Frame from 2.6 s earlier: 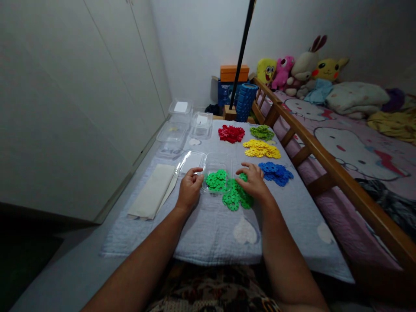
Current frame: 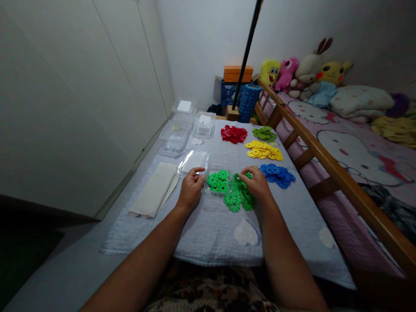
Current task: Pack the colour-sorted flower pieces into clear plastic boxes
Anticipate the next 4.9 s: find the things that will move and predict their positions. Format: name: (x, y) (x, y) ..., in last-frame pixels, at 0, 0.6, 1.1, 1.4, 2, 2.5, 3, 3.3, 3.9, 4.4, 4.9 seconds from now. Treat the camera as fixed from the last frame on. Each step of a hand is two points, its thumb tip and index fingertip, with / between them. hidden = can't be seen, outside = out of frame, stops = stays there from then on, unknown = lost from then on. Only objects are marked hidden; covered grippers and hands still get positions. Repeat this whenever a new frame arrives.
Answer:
green flower piece: (238, 178) (219, 179) hidden hidden hidden hidden hidden hidden hidden hidden hidden
green flower piece: hidden hidden hidden (235, 183) (241, 170) (222, 177) hidden hidden hidden hidden hidden
green flower piece: hidden hidden hidden hidden hidden hidden hidden (237, 184) (238, 180) (222, 177) hidden
right hand: (240, 175)/(241, 176) (221, 181)/(219, 182) (240, 175)/(238, 174) (234, 187)/(234, 181) (245, 168)/(246, 171) (226, 176)/(225, 177) (245, 171)/(242, 171) (235, 187)/(237, 182) (240, 177)/(242, 178) (225, 177)/(226, 179) (246, 169)/(242, 168)

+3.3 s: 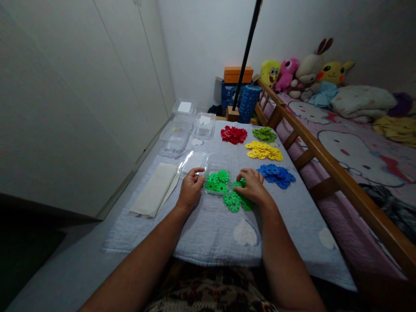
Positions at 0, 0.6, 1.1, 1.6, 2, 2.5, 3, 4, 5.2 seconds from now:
green flower piece: (237, 185) (238, 180) (221, 177) hidden hidden hidden hidden hidden hidden
green flower piece: hidden hidden hidden hidden hidden (238, 182) (230, 180) (211, 176) hidden
right hand: (235, 188)/(237, 182) (239, 177)/(242, 178) (225, 177)/(226, 179) (246, 170)/(242, 168) (243, 179)/(244, 175) (238, 182)/(237, 180) unknown

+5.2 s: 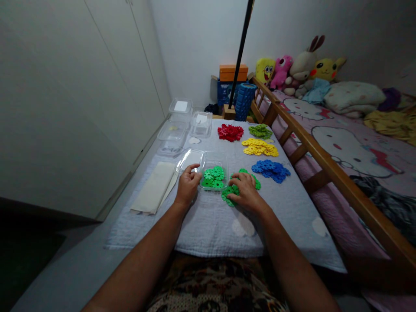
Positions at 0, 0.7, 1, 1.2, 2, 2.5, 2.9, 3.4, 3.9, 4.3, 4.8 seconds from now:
green flower piece: (228, 192) (219, 169) (214, 172) hidden hidden hidden hidden hidden hidden hidden hidden
green flower piece: hidden hidden hidden hidden (234, 194) (235, 190) (219, 169) hidden hidden hidden hidden
green flower piece: hidden hidden hidden hidden hidden hidden hidden hidden (226, 194) (228, 191) (226, 168)
right hand: (228, 194)/(228, 187) (225, 167)/(221, 169) (216, 167)/(213, 171) (219, 168)/(215, 168) (230, 198)/(228, 191) (237, 186)/(236, 188) (223, 166)/(220, 168) (220, 167)/(218, 170) (230, 189)/(230, 182) (230, 191)/(227, 188) (231, 168)/(228, 169)

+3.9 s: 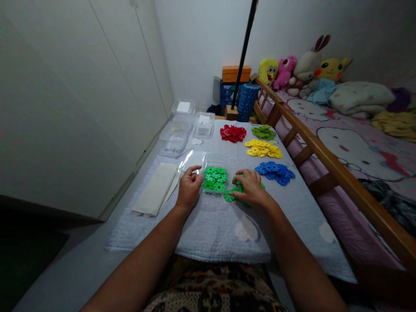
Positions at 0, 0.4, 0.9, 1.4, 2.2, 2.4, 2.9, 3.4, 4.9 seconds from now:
green flower piece: (228, 197) (230, 193) (228, 169) (217, 170) hidden hidden hidden hidden hidden
green flower piece: hidden hidden hidden hidden (237, 180) (237, 180) (218, 163) (212, 168) hidden
right hand: (233, 191)/(232, 184) (232, 194)/(230, 190) (234, 170)/(231, 171) (220, 165)/(217, 168) (238, 180)/(237, 177) (240, 178)/(239, 177) (221, 159)/(220, 161) (214, 162)/(213, 167) (253, 185)/(252, 184)

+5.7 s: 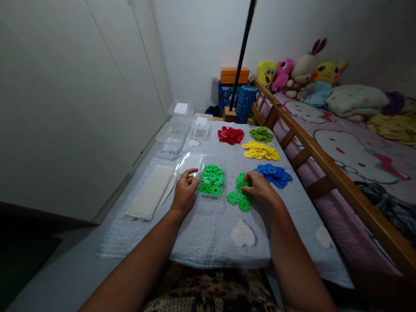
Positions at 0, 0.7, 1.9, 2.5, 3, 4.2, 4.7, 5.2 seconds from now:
green flower piece: (244, 185) (214, 186) hidden hidden hidden hidden hidden hidden
right hand: (244, 188)/(244, 184) (217, 183)/(216, 184) (233, 193)/(238, 179) (233, 171)/(233, 168) (233, 165)/(232, 165) (248, 172)/(246, 169) (249, 180)/(246, 176) (247, 180)/(243, 177)

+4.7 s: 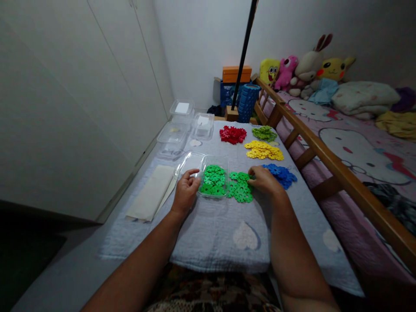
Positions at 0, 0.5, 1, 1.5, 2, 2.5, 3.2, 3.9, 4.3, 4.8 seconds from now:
green flower piece: (247, 178) (246, 176) (246, 176) (243, 174) (220, 177) hidden hidden hidden hidden hidden
green flower piece: hidden hidden hidden hidden hidden hidden (243, 176) (219, 175) hidden hidden
right hand: (251, 181)/(248, 177) (249, 180)/(246, 177) (249, 180)/(244, 174) (247, 174)/(240, 168) (224, 176)/(221, 175) (240, 169)/(236, 168) (247, 175)/(248, 177) (222, 174)/(221, 175) (237, 166)/(234, 166) (236, 176)/(238, 172)

